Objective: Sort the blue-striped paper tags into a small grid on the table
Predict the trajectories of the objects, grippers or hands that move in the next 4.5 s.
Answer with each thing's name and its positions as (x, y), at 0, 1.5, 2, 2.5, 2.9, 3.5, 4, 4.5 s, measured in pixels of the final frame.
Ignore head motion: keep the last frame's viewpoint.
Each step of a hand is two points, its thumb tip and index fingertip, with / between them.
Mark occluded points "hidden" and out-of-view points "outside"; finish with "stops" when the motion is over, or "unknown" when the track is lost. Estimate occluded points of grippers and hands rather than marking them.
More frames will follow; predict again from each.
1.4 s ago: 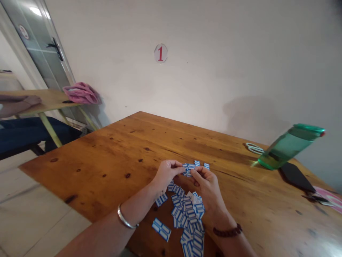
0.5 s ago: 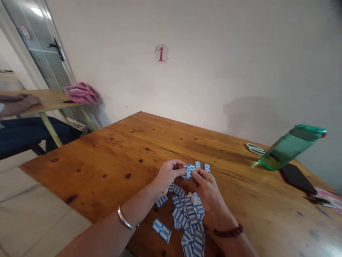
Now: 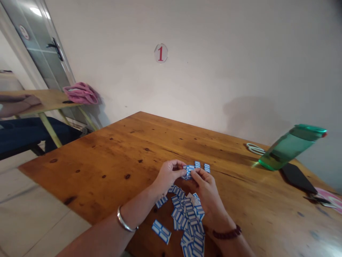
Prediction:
small stack of blue-striped paper tags: (188, 172) (183, 172) (181, 175) stops
left hand: (190, 171)/(188, 168) (172, 169)/(177, 159) (175, 183)/(177, 165) (177, 186)/(178, 168) (175, 180)/(177, 164) (178, 176)/(181, 176) (172, 176)/(178, 164) (176, 185)/(178, 169)
right hand: (190, 170)/(191, 174) (187, 173)/(185, 176) (187, 176)/(183, 179) (186, 176)/(183, 179) (186, 176)/(183, 178) (183, 177)/(181, 180) (187, 176)/(184, 178) (187, 177)/(183, 178)

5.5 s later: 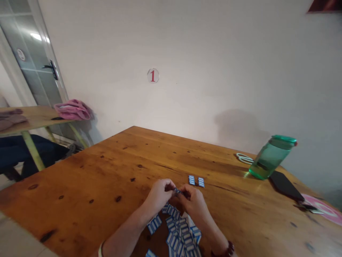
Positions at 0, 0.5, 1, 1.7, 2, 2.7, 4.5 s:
small stack of blue-striped paper tags: (176, 191) (178, 186) (178, 189) (182, 186) (182, 185) (181, 188) (188, 187)
left hand: (174, 193)/(176, 193) (174, 187)/(173, 186) (173, 191)/(177, 189) (176, 191)/(177, 185) (183, 190)/(179, 190) (178, 189)/(179, 191) (169, 180)/(171, 182)
right hand: (177, 193)/(177, 197) (179, 189)/(180, 191) (183, 191)/(181, 195) (183, 186)/(184, 192) (182, 185)/(183, 190) (182, 187)/(184, 192) (190, 182)/(192, 180)

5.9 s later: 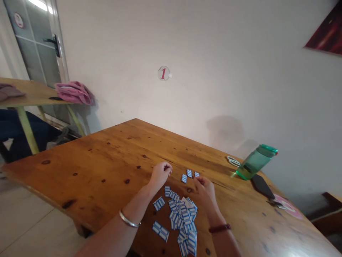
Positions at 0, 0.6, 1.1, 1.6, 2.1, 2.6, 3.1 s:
left hand: (169, 169)/(172, 171) (168, 165)/(172, 166) (173, 190)/(177, 191) (169, 198)/(171, 194) (165, 191)/(168, 191) (169, 217)/(171, 211) (169, 215)/(171, 210)
right hand: (193, 176)/(191, 181) (190, 238)/(188, 228) (188, 237)/(186, 228) (188, 243)/(185, 231) (190, 234)/(187, 227) (192, 233)/(188, 230) (223, 217)/(229, 228)

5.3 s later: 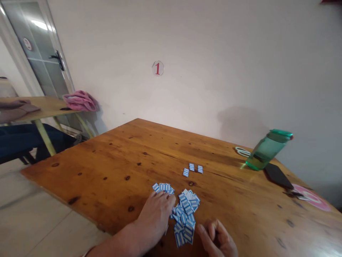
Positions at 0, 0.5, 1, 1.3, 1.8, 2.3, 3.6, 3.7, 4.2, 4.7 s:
blue-striped paper tag: hidden (170, 189) (172, 163) (166, 164) (165, 163) (166, 163) (178, 171) stops
blue-striped paper tag: hidden hidden (169, 202) (169, 202) (169, 202) (169, 201) (184, 172) (184, 172) (185, 169) (180, 172)
left hand: (170, 207)/(173, 211) (169, 191)/(170, 190) (174, 163)/(176, 163) (168, 163)/(170, 161) (159, 157)/(168, 160) (160, 157)/(169, 160) (182, 175)/(183, 172) (182, 176)/(184, 173) (180, 173)/(178, 172) (185, 173)/(187, 171)

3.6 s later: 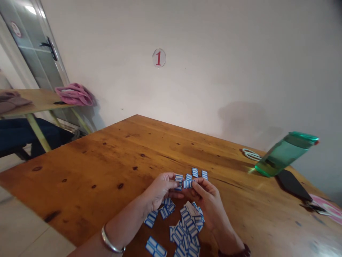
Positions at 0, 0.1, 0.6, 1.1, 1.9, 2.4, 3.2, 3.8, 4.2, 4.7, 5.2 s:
blue-striped paper tag: (179, 180) (179, 182) (178, 182) (180, 182) (186, 182) (187, 181) (187, 182) (187, 184) (187, 184) (185, 186) (173, 170)
blue-striped paper tag: (188, 183) (187, 184) (188, 180) (182, 183) (186, 181) (188, 181) (187, 182) (187, 184) (188, 184) (185, 186) (172, 171)
left hand: (184, 185)/(186, 181) (184, 186)/(186, 183) (182, 182)/(180, 182) (188, 183)/(190, 180) (189, 186)/(195, 185) (190, 181)/(193, 183) (186, 184)/(184, 187) (188, 183)/(187, 189) (187, 183)/(187, 191) (187, 185)/(191, 181) (176, 170)/(177, 170)
right hand: (192, 182)/(194, 185) (193, 181)/(195, 185) (191, 183)/(195, 188) (184, 185)/(186, 192) (188, 183)/(189, 191) (188, 183)/(188, 190) (191, 181)/(191, 186) (190, 181)/(189, 186) (190, 181)/(190, 186) (189, 182)/(189, 188) (184, 189)/(180, 185)

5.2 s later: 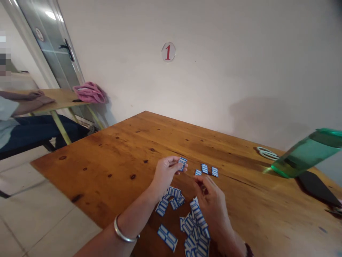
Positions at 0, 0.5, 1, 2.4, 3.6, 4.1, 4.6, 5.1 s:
blue-striped paper tag: (183, 164) (173, 158) (170, 156) (182, 165) (194, 175) stops
blue-striped paper tag: (183, 164) (173, 158) (170, 156) (182, 165) (194, 175) stops
blue-striped paper tag: (177, 193) (174, 192) (177, 189) (190, 178) (194, 177) stops
left hand: (186, 164)/(187, 164) (176, 157)/(175, 156) (173, 155)/(171, 155) (186, 165)/(187, 165) (200, 178)/(197, 172) (197, 177)/(197, 180) stops
right hand: (194, 183)/(189, 179) (191, 199)/(174, 195) (183, 196)/(174, 197) (192, 173)/(190, 174) (195, 173)/(195, 177) stops

